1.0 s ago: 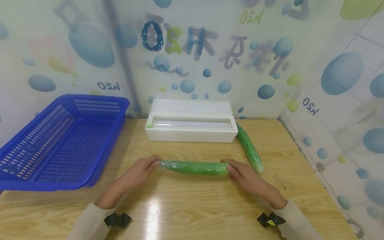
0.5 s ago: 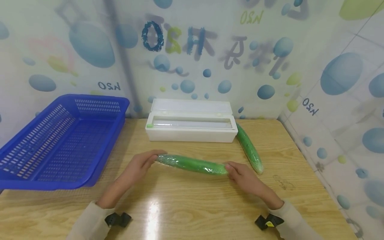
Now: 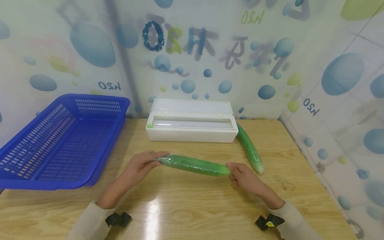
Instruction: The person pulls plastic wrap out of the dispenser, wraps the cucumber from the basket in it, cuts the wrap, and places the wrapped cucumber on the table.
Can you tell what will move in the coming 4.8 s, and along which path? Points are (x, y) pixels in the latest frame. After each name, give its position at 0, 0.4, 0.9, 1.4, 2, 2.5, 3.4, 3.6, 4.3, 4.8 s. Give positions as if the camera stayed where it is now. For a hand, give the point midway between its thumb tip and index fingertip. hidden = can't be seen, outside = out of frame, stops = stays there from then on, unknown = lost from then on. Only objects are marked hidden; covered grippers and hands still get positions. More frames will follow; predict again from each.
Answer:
plastic-wrapped green cucumber: (194, 165) (192, 159) (190, 162) (191, 163) (187, 163) (191, 164) (193, 162) stops
left hand: (161, 158) (156, 154) (154, 154) (156, 158) (146, 158) (156, 162) (157, 159) (154, 159) (158, 155) (154, 160)
right hand: (225, 169) (221, 161) (225, 169) (223, 167) (216, 163) (225, 168) (225, 162) stops

